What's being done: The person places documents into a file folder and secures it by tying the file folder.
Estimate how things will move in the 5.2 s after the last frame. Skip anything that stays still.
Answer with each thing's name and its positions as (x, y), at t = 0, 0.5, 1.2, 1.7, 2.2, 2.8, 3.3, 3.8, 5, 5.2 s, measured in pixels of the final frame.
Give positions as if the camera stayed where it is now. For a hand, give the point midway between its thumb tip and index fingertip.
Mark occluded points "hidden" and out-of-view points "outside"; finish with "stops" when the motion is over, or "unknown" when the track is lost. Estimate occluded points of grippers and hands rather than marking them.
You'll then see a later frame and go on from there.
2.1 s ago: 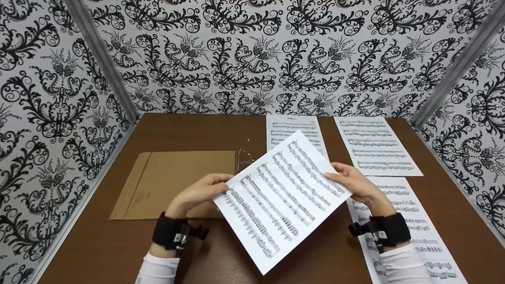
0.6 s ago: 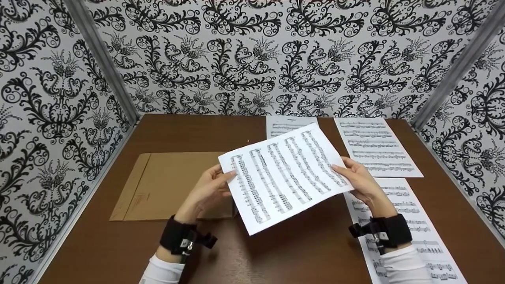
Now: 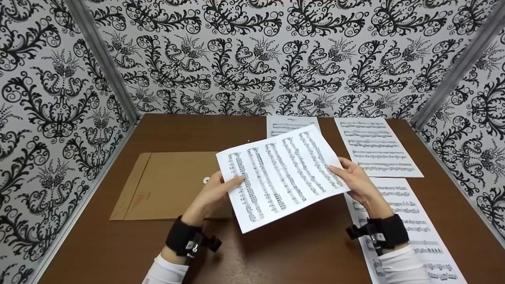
sheet music page with dense notes: (281, 176) (279, 176) (278, 182) (280, 190) (279, 189) (279, 186) (278, 180) (279, 176) (285, 174) (286, 175)
left hand: (247, 176) (240, 174) (239, 176) (243, 180) (241, 181) (238, 181) (224, 177) (230, 178) (238, 180) (238, 177)
right hand: (328, 166) (324, 170) (323, 173) (317, 181) (314, 183) (313, 182) (312, 177) (312, 172) (314, 164) (312, 163)

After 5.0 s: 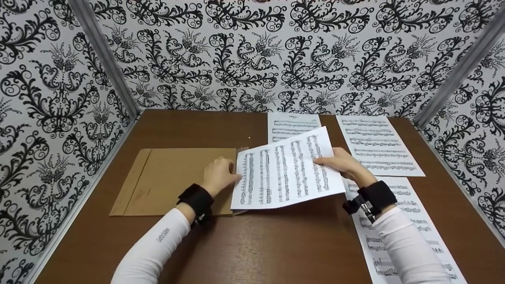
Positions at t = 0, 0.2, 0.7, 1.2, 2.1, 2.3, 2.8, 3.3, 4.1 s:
sheet music page with dense notes: (286, 171) (287, 173) (286, 173) (285, 172) (283, 172) (282, 171) (282, 170) (280, 172) (275, 174)

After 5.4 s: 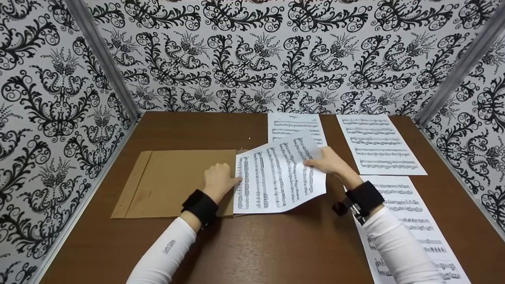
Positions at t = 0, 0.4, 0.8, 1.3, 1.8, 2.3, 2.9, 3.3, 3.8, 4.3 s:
sheet music page with dense notes: (278, 174) (277, 175) (277, 174) (274, 176) (270, 177) (264, 179) (255, 179) (249, 180) (247, 180) (244, 181)
right hand: (306, 161) (307, 164) (305, 166) (303, 169) (300, 171) (293, 173) (284, 174) (278, 174) (276, 175) (273, 175)

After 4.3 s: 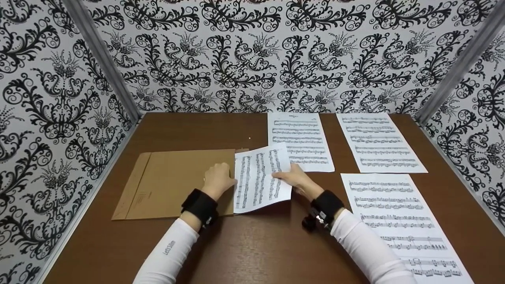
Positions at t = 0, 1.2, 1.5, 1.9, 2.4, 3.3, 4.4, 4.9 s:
left hand: (233, 183) (234, 179) (235, 179) (237, 178) (240, 179) (243, 179) stops
right hand: (273, 175) (268, 174) (263, 174) (259, 174) (255, 174) (257, 172) (253, 179) (255, 179)

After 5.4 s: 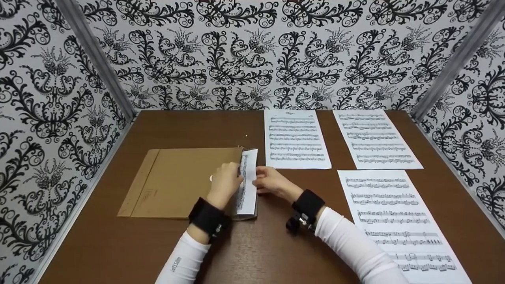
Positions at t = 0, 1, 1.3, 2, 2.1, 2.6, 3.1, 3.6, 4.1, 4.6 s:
sheet music page with dense notes: (247, 183) (236, 193) hidden hidden hidden hidden hidden hidden hidden hidden
left hand: (241, 177) (239, 174) (238, 169) (236, 168) (235, 168) (236, 172) (237, 183) (252, 171) (277, 182) (281, 184)
right hand: (252, 181) (237, 178) (236, 176) (237, 176) (237, 176) (249, 174) (260, 172) (281, 167) (300, 164) (313, 168)

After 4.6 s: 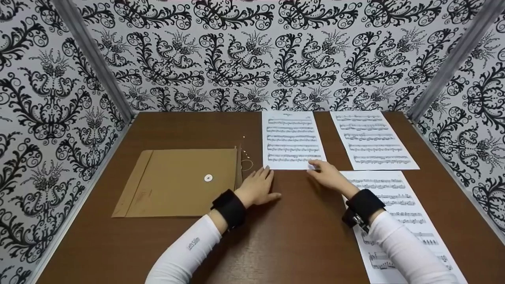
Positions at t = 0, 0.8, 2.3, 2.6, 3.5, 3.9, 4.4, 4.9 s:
sheet music page with title: (292, 139) (293, 141) (296, 166) (296, 173) (297, 183) stops
left hand: (278, 185) (276, 187) (278, 225) (279, 234) (277, 247) (276, 229) (277, 220) (276, 217)
right hand: (310, 168) (307, 178) (314, 216) (315, 223) (318, 237) (319, 215) (324, 191) (324, 188)

